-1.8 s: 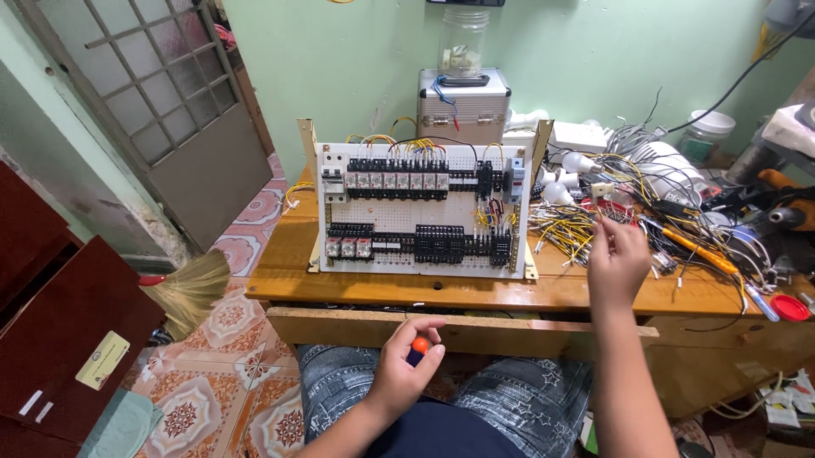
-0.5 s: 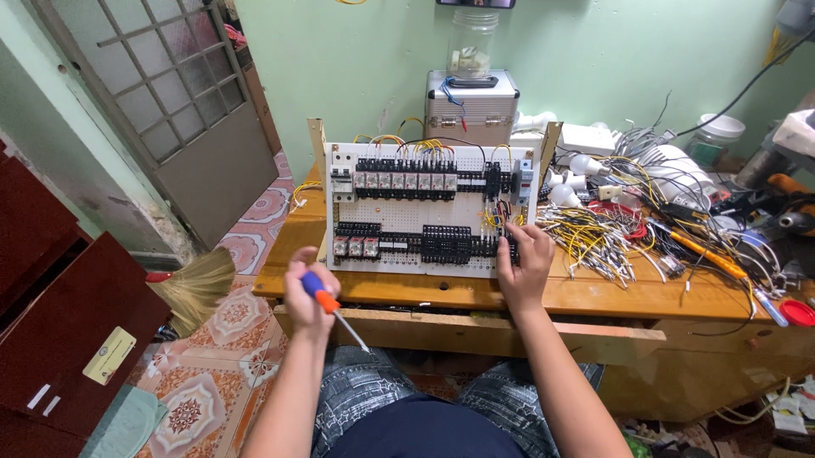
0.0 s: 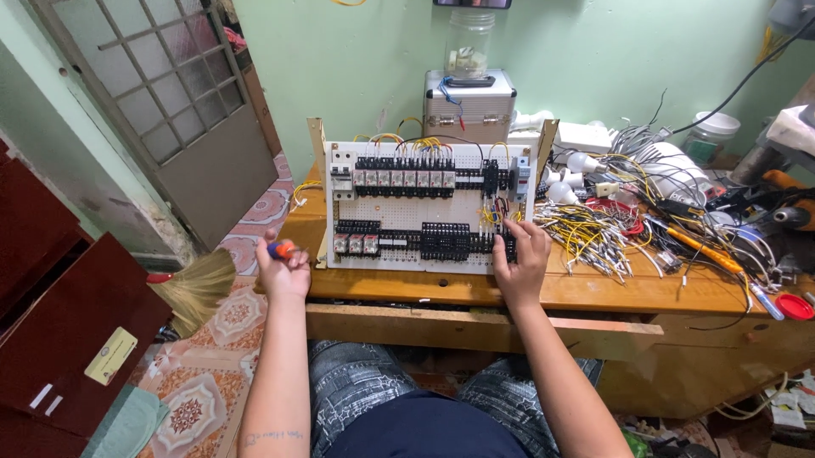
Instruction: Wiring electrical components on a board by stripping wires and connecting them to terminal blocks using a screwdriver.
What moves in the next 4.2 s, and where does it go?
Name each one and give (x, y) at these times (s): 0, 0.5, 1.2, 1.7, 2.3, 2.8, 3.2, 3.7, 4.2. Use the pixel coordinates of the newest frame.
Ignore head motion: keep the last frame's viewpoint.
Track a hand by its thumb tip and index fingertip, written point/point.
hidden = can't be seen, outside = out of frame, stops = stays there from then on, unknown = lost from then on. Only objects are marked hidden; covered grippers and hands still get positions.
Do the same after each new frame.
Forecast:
blue and orange screwdriver: (283, 249) (302, 228) (299, 227) (301, 230) (439, 213) (470, 198) hidden hidden hidden
left hand: (260, 239)/(271, 231) (271, 237)/(284, 230) (278, 234)/(281, 228) (276, 233)/(279, 229) (427, 217)/(418, 202) (483, 211)/(489, 203) (528, 193)/(537, 192) (522, 195)/(529, 194) (526, 192)/(525, 186)
right hand: (498, 237)/(504, 221) (497, 237)/(505, 221) (497, 236)/(504, 221) (497, 238)/(503, 222) (486, 226)/(491, 217) (486, 212)/(492, 212) (486, 215)/(493, 216) (487, 213)/(495, 210) (486, 211)/(495, 206)

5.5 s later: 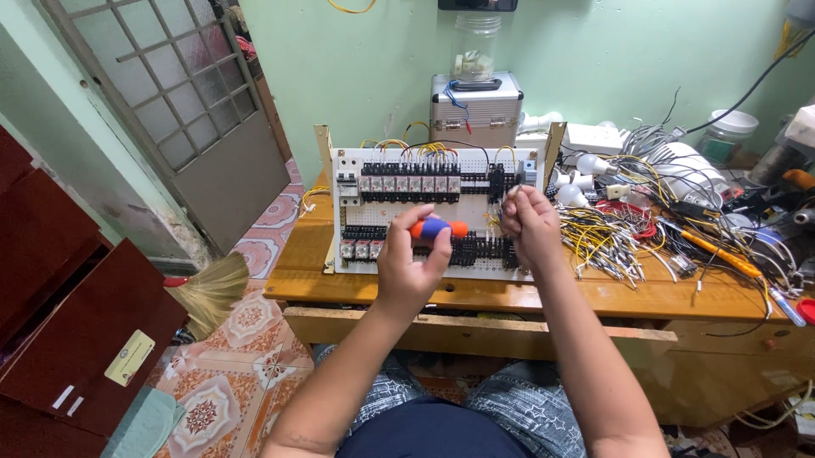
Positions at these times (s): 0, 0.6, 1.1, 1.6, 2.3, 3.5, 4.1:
blue and orange screwdriver: (456, 229) (477, 251) (487, 254) (507, 266) (503, 258) (505, 261) hidden
short yellow wire: (502, 211) (506, 205) (520, 225) stops
left hand: (442, 235)/(427, 209) (474, 269)/(473, 249) (485, 275)/(488, 259) (524, 293)/(535, 284) (511, 273)/(524, 250) (501, 269)/(514, 273) (494, 270)/(472, 277)
right hand: (521, 190)/(514, 191) (526, 194)/(518, 193) (496, 224)/(493, 216) (496, 233)/(493, 223) (495, 233)/(495, 222) stops

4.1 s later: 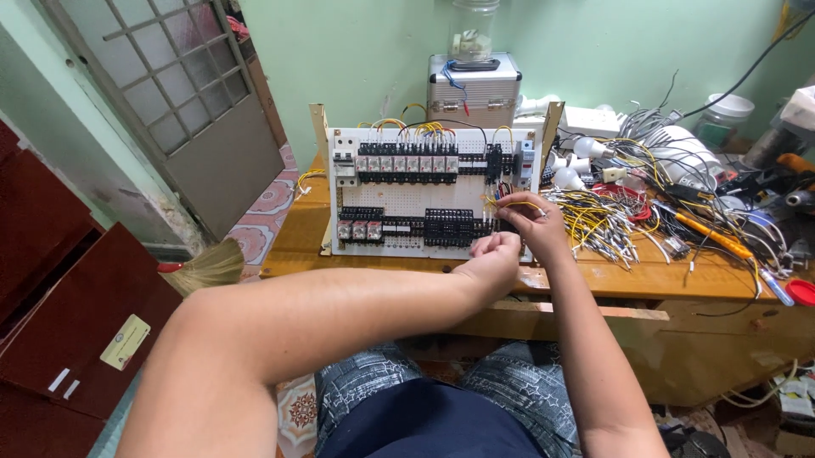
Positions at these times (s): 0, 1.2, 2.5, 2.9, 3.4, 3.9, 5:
short yellow wire: (522, 204) (518, 201) (519, 200) (519, 203) (518, 210) (513, 220) (519, 208)
left hand: (492, 252)/(470, 258) (501, 252)/(511, 262) (514, 254)/(515, 259) (516, 262)/(522, 246) (516, 263)/(515, 261) (528, 278)/(509, 267) (510, 268)/(501, 251)
right hand: (495, 213)/(498, 200) (493, 211)/(497, 198) (493, 211)/(497, 198) (493, 212)/(495, 199) (496, 211)/(493, 202) (490, 211)/(488, 207) (499, 196)/(505, 194)

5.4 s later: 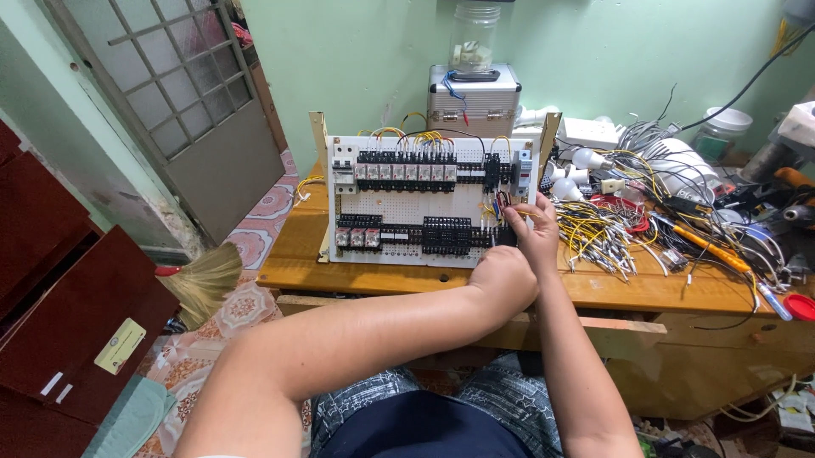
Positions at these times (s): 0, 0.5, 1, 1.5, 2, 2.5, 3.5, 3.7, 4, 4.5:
left hand: (517, 265)/(506, 261) (517, 243)/(507, 233) (510, 242)/(508, 223) (513, 256)/(507, 245) (487, 251)/(481, 250) (504, 265)/(499, 263) (510, 290)/(523, 287) (510, 297)/(518, 297) (502, 281)/(507, 281) (513, 269)/(515, 255)
right hand: (507, 211)/(512, 208) (507, 210)/(512, 204) (506, 209)/(510, 205) (508, 213)/(511, 208) (506, 210)/(512, 206) (507, 211)/(510, 208) (493, 215)/(494, 209) (498, 216)/(500, 210) (497, 213)/(501, 208) (500, 209)/(543, 195)

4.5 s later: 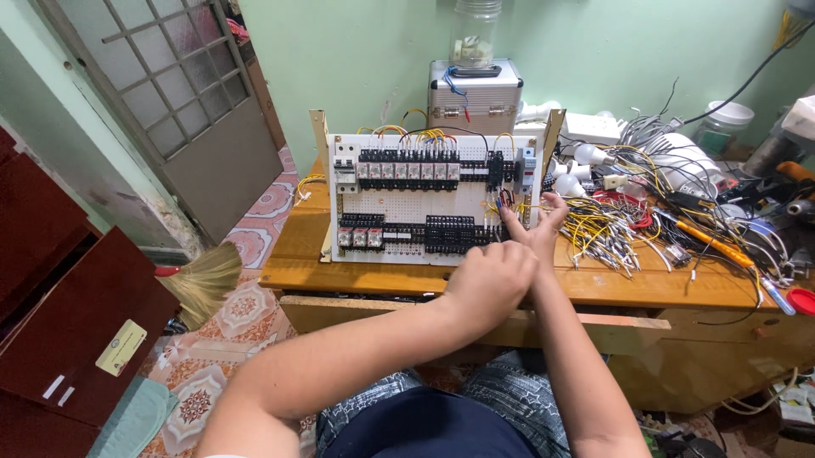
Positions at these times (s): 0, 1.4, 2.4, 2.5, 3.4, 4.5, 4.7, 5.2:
blue and orange screwdriver: hidden (506, 258) (501, 255) hidden hidden (414, 354) (405, 355) (419, 353)
short yellow wire: (525, 210) (525, 212) (525, 217) (522, 224) (525, 256) (448, 349) (441, 355) (459, 354)
left hand: (518, 270)/(520, 255) (524, 280)/(523, 264) (520, 274)/(514, 251) (522, 271)/(515, 242) (470, 294)/(480, 289) (434, 338)/(442, 337) (424, 338)/(432, 337) (445, 343)/(449, 352)
right hand: (502, 207)/(546, 193) (501, 210)/(535, 194) (505, 213)/(519, 200) (500, 220)/(502, 212) (529, 247)/(527, 239) (454, 352)/(460, 355) (455, 369)/(461, 374) (481, 377)/(472, 339)

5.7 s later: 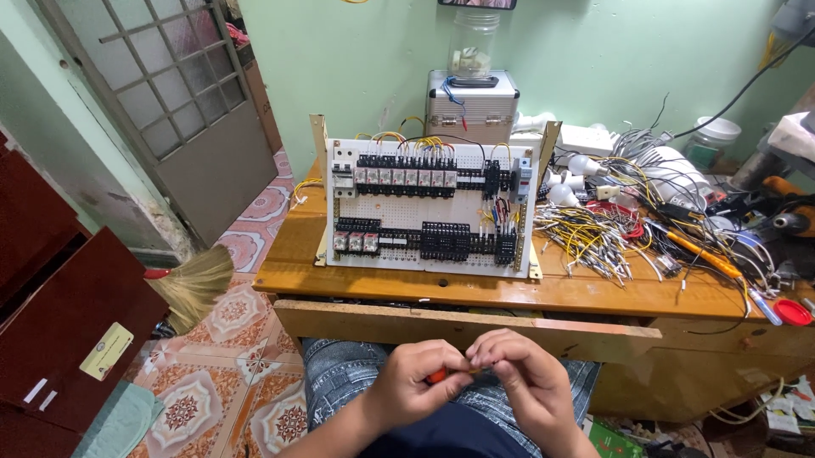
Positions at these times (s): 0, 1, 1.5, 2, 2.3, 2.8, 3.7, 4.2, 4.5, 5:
blue and orange screwdriver: (437, 375) hidden hidden hidden hidden hidden (399, 326) (430, 234) (432, 241) (434, 253)
short yellow wire: (474, 370) (496, 356) (503, 352) (501, 352) (509, 359) (504, 337) hidden hidden hidden hidden
left hand: (469, 381)/(469, 372) (474, 383)/(491, 366) (472, 384)/(489, 363) (467, 385)/(491, 362) (479, 392)/(498, 381) (465, 368)/(473, 347) (411, 329)/(409, 297) (452, 235)/(445, 215) (464, 249)/(463, 230) (458, 260)/(464, 251)
right hand: (500, 364)/(484, 366) (508, 334)/(496, 336) (517, 330)/(505, 333) (528, 316)/(518, 314) (525, 322)/(516, 321) (546, 306)/(541, 304) (634, 210)/(667, 196) (482, 240)/(482, 236) (482, 233)/(487, 233) (484, 216)/(490, 217)

